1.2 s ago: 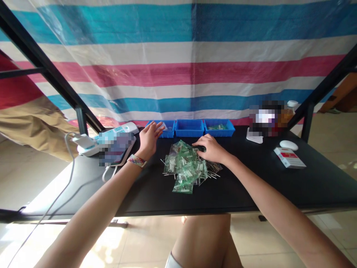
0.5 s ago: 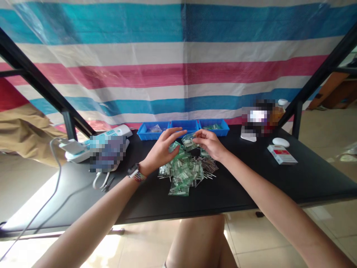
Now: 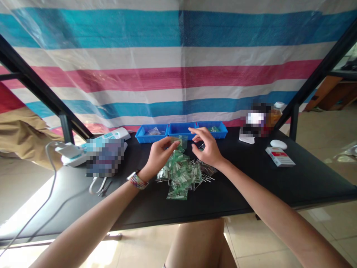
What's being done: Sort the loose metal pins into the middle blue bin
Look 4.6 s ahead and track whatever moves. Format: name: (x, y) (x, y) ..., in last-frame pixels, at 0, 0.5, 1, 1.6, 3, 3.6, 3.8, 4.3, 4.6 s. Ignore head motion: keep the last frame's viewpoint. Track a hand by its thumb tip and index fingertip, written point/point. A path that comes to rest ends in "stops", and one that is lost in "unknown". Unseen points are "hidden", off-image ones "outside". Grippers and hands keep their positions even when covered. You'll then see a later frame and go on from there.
green bag of metal parts: (180, 144) (182, 143) (183, 143) (189, 138) (210, 130) stops
left hand: (180, 143)/(179, 143) (175, 143)/(179, 135) (179, 145)/(180, 143) (177, 143)/(176, 139) (176, 148)/(179, 147) stops
right hand: (192, 145)/(187, 133) (186, 144)/(186, 146) (191, 138)/(189, 146) (195, 140)/(189, 135) (206, 147)/(212, 148) (202, 150)/(209, 149) (203, 150)/(210, 149) (207, 149)/(207, 151) (209, 147)/(208, 148)

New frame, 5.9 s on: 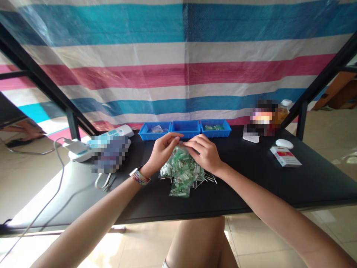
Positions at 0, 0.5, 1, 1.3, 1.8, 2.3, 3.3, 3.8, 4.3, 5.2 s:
small clear bag of parts: (182, 144) (186, 142) (157, 130) stops
green bag of metal parts: hidden hidden (187, 157) (186, 147) (184, 140) (188, 140) (184, 143) (209, 128) (213, 128) (213, 128)
green bag of metal parts: hidden hidden hidden hidden hidden hidden hidden hidden (200, 155) (193, 150)
left hand: (181, 139)/(182, 138) (180, 143)/(185, 140) (151, 123)/(151, 120) (164, 133)/(165, 121) (182, 140)/(181, 143) (180, 142)/(183, 133) (182, 139)/(184, 150) (184, 147)/(185, 151) (185, 154)/(189, 153) (186, 153)/(194, 145)
right hand: (188, 147)/(183, 146) (189, 144)/(187, 148) (186, 158)/(188, 157) (189, 145)/(193, 145) (194, 140)/(191, 129) (189, 142)/(189, 144) (192, 145)/(185, 140) (214, 126)/(212, 124) (202, 155)/(201, 153) (193, 146)/(191, 136)

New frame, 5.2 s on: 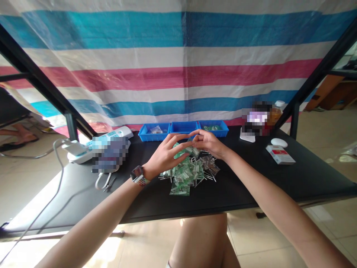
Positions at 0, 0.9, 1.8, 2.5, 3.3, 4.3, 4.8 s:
green bag of metal parts: (192, 150) (186, 138) (185, 142) (216, 128) (212, 127) stops
thin metal pin: hidden hidden hidden (197, 141) (195, 141) (186, 145) (189, 131)
left hand: (186, 153)/(193, 145) (178, 141)/(182, 134) (184, 145)/(183, 138) (180, 145)/(183, 141) (182, 146)/(184, 143) (182, 144)/(181, 146) (178, 141)/(177, 148)
right hand: (192, 145)/(191, 136) (189, 141)/(188, 143) (187, 144)/(188, 141) (213, 128)/(210, 127) (196, 143)/(195, 145) (188, 142)/(190, 145) (192, 133)/(195, 134)

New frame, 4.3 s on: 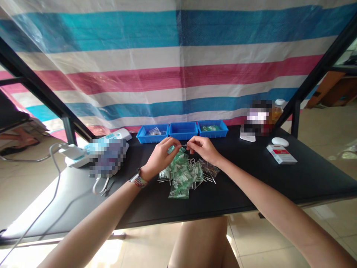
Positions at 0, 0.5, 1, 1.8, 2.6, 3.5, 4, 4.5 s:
thin metal pin: (185, 147) (187, 133) (182, 132) (182, 132) (182, 132) (182, 132) (182, 132) hidden
thin metal pin: (198, 152) (198, 152) (197, 152) (192, 148) (188, 148) (188, 148) (186, 145) (186, 133)
left hand: (180, 146)/(180, 148) (176, 143)/(175, 150) (177, 144)/(177, 150) (179, 146)/(179, 149) (183, 150)/(183, 153) (182, 148)/(180, 154) (179, 145)/(178, 154) (171, 144)/(174, 146)
right hand: (186, 144)/(188, 146) (190, 135)/(193, 135) (201, 152)/(202, 152) (196, 151)/(198, 151) (190, 148)/(194, 148) (190, 150)/(194, 148) (192, 144)/(195, 144) (191, 136)/(190, 136)

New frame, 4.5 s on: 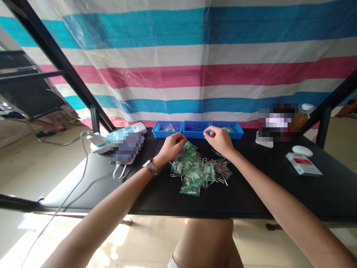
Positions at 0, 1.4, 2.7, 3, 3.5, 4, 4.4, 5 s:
green bag of metal parts: hidden (203, 140) (202, 139) (203, 141) (200, 139) (227, 129) stops
left hand: (184, 141)/(187, 143) (185, 148)/(192, 142) (188, 140)/(196, 135) (194, 145)/(197, 141) (195, 143)/(192, 147) (189, 151)/(194, 148) (192, 151)/(193, 149) (191, 137)/(186, 136)
right hand: (204, 134)/(203, 134) (207, 138)/(203, 133) (199, 140)/(196, 142) (202, 137)/(199, 146) (199, 140)/(200, 139) (230, 128)/(226, 125) (210, 138)/(204, 138) (202, 145)/(190, 140)

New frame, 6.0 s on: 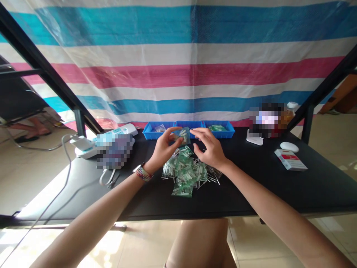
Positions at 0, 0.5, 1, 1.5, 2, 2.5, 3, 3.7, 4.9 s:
green bag of metal parts: (184, 136) (189, 138) (214, 128) stops
green bag of metal parts: hidden hidden (188, 152) (188, 152) (188, 150) (193, 144) (185, 140) (190, 144) (229, 119)
left hand: (184, 139)/(182, 132) (181, 138)/(183, 131) (181, 150)/(183, 145) (180, 151)/(183, 148) (183, 148)/(184, 149) (183, 147)/(193, 136) (185, 141)/(182, 147) (184, 145)/(192, 138) (180, 148)/(180, 149)
right hand: (194, 144)/(188, 134) (195, 140)/(190, 135) (216, 127)/(214, 122) (202, 139)/(197, 136) (193, 150)/(189, 150) (195, 137)/(192, 138) (197, 142)/(187, 131) (189, 140)/(189, 146) (224, 120)/(224, 113)

